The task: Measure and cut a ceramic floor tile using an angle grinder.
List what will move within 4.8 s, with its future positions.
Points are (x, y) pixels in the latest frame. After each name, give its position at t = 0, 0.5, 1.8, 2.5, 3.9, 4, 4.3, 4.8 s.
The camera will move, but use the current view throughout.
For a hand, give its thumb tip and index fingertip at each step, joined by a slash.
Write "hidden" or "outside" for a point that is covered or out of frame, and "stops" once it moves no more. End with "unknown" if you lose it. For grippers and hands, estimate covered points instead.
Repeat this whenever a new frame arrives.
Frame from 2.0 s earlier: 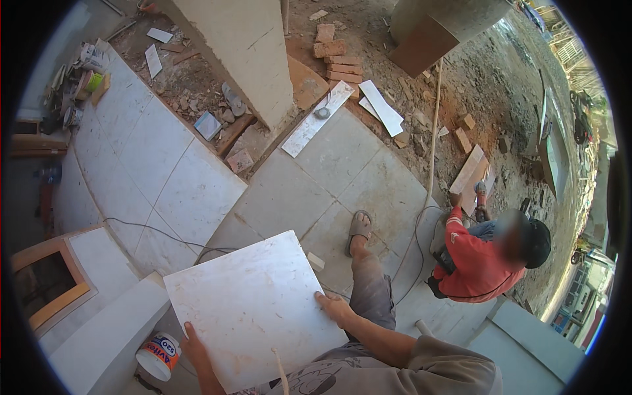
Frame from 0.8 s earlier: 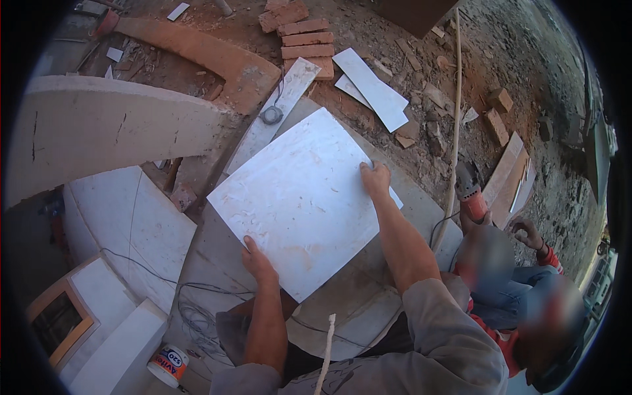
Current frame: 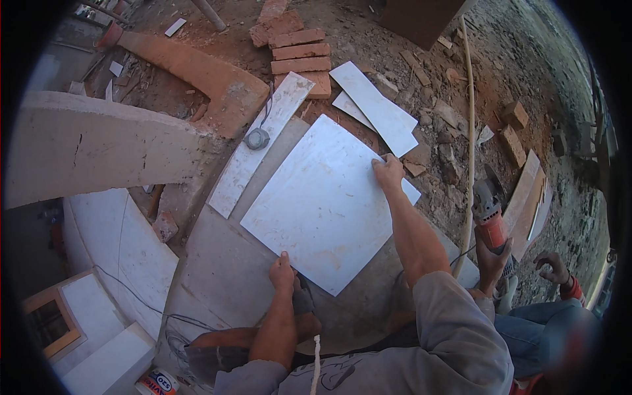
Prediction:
red angle grinder: (490, 225) (490, 225) (476, 238) (421, 167) (437, 157) (436, 158) (430, 155) (439, 152)
left hand: (283, 252)/(291, 261) (285, 249)/(290, 264) (362, 235)/(353, 243) (445, 236)/(440, 211) (449, 223)/(421, 203) (449, 224)/(421, 204) (446, 218)/(418, 201) (438, 226)/(434, 207)
right hand: (374, 161)/(382, 159) (377, 165)/(386, 158) (470, 255)/(488, 235) (427, 182)/(411, 172) (460, 152)/(430, 151) (461, 152)/(430, 152) (453, 146)/(424, 148) (438, 206)/(407, 173)

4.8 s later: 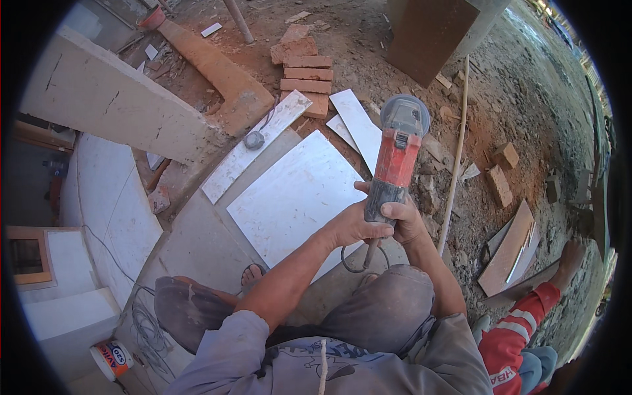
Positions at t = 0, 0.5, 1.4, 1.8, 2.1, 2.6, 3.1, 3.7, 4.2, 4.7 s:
red angle grinder: (397, 161) (321, 151) (311, 148) stops
left hand: (389, 227)/(393, 216) (286, 218)/(253, 198) (285, 224)/(247, 199) stops
right hand: (387, 206)/(369, 180) (334, 185)/(346, 169) (325, 178)/(332, 168) (326, 178)/(332, 168) unknown

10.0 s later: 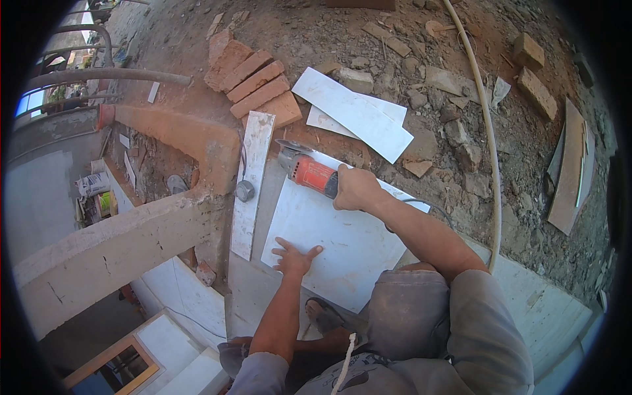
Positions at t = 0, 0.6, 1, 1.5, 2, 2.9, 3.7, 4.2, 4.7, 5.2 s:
red angle grinder: (312, 174) (313, 175) (314, 175) (316, 176) (317, 176) (319, 177) (320, 177) stops

